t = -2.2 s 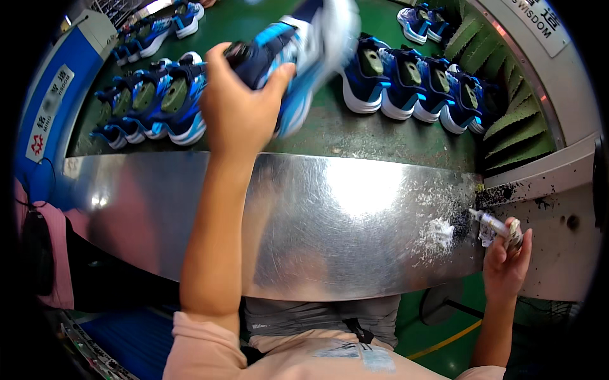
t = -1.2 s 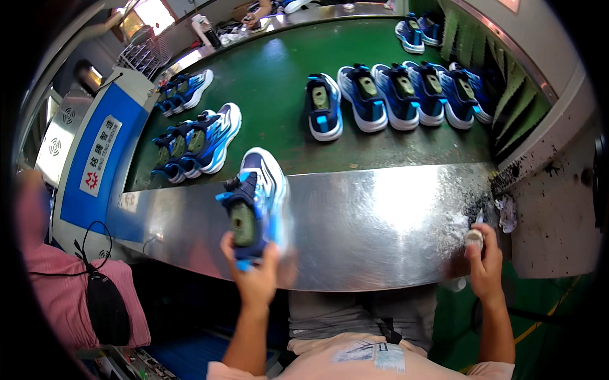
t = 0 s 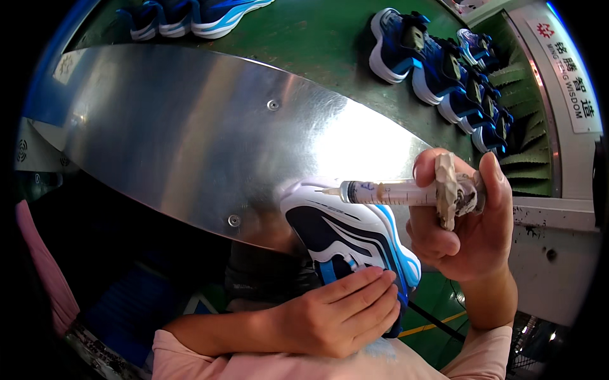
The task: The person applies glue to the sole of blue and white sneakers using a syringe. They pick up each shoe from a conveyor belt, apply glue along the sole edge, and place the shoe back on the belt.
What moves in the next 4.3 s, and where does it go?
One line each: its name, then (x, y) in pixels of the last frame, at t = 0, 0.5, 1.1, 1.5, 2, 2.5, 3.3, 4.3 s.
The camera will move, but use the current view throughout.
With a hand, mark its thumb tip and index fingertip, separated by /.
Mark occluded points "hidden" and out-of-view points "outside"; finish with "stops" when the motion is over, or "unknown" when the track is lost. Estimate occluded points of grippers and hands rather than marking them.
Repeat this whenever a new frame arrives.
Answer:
glue syringe: (400, 194) (379, 199) (427, 286) (433, 301) (439, 281) (452, 280) (432, 276) (433, 296)
blue and white sneaker: (350, 247) (344, 245) (347, 249) (382, 261) (449, 254) (469, 268) (450, 252) (344, 273)
left hand: (374, 313)/(392, 305) (371, 319)/(382, 307) (360, 312)/(372, 308) (365, 304)/(380, 298) (398, 283)/(419, 242) (432, 250)/(443, 220) (424, 276)/(449, 251) (336, 311)/(342, 328)
right hand: (488, 133)/(413, 171) (501, 158)/(401, 184) (491, 312)/(433, 292) (486, 316)/(438, 304) (471, 298)/(433, 283) (467, 308)/(439, 282) (457, 287)/(445, 277) (500, 304)/(442, 299)

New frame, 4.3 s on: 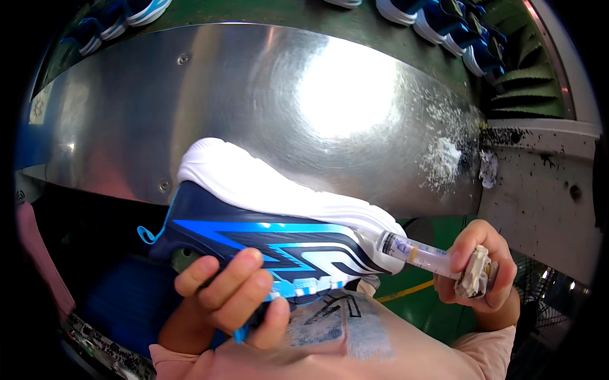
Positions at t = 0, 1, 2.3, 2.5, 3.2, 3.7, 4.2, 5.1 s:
glue syringe: (422, 256) (435, 269) (477, 185) (462, 182) (422, 136) (456, 179) (484, 178) (253, 84)
blue and white sneaker: (276, 228) (360, 218) outside outside outside stops
blue and white sneaker: (146, 9) (146, 9) (146, 9) (146, 9) (180, 39) (211, 67) (293, 150) (202, 160)
left hand: (288, 280)/(286, 304) (308, 249)/(320, 231) outside outside (397, 40)/outside (234, 164)/(192, 95) (320, 202)/(358, 173) (336, 291)/(349, 266)
right hand: (525, 269)/(438, 258) (482, 307)/(429, 279) (464, 221)/(468, 191) (434, 199)/(452, 182) (394, 157)/(411, 138) (446, 193)/(447, 176) (501, 185)/(489, 176) outside/(260, 48)

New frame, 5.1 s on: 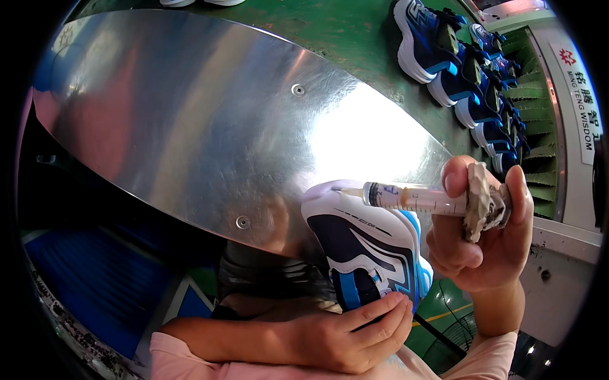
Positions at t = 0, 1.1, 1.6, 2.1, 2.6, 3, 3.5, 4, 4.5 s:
glue syringe: (419, 199) (441, 300) (434, 309) (440, 293) (454, 295) (447, 304) (443, 311) (444, 250) (452, 284)
blue and white sneaker: (366, 249) (360, 254) (359, 254) (357, 244) (380, 251) (394, 264) (418, 272) (372, 273) (367, 271)
left hand: (386, 333)/(405, 317) (371, 317)/(388, 315) (379, 309)/(396, 303) (406, 294)/(434, 257) (434, 269)/(453, 238) (458, 257)/(449, 249) (451, 263)/(454, 238) (376, 312)/(392, 324) (372, 312)/(389, 322)
right hand: (517, 147)/(441, 181) (495, 324)/(445, 303) (480, 326)/(440, 314) (468, 310)/(433, 295) (464, 321)/(442, 299) (443, 346)/(440, 313) (455, 336)/(443, 313) (501, 222)/(470, 244) (518, 287)/(463, 287)

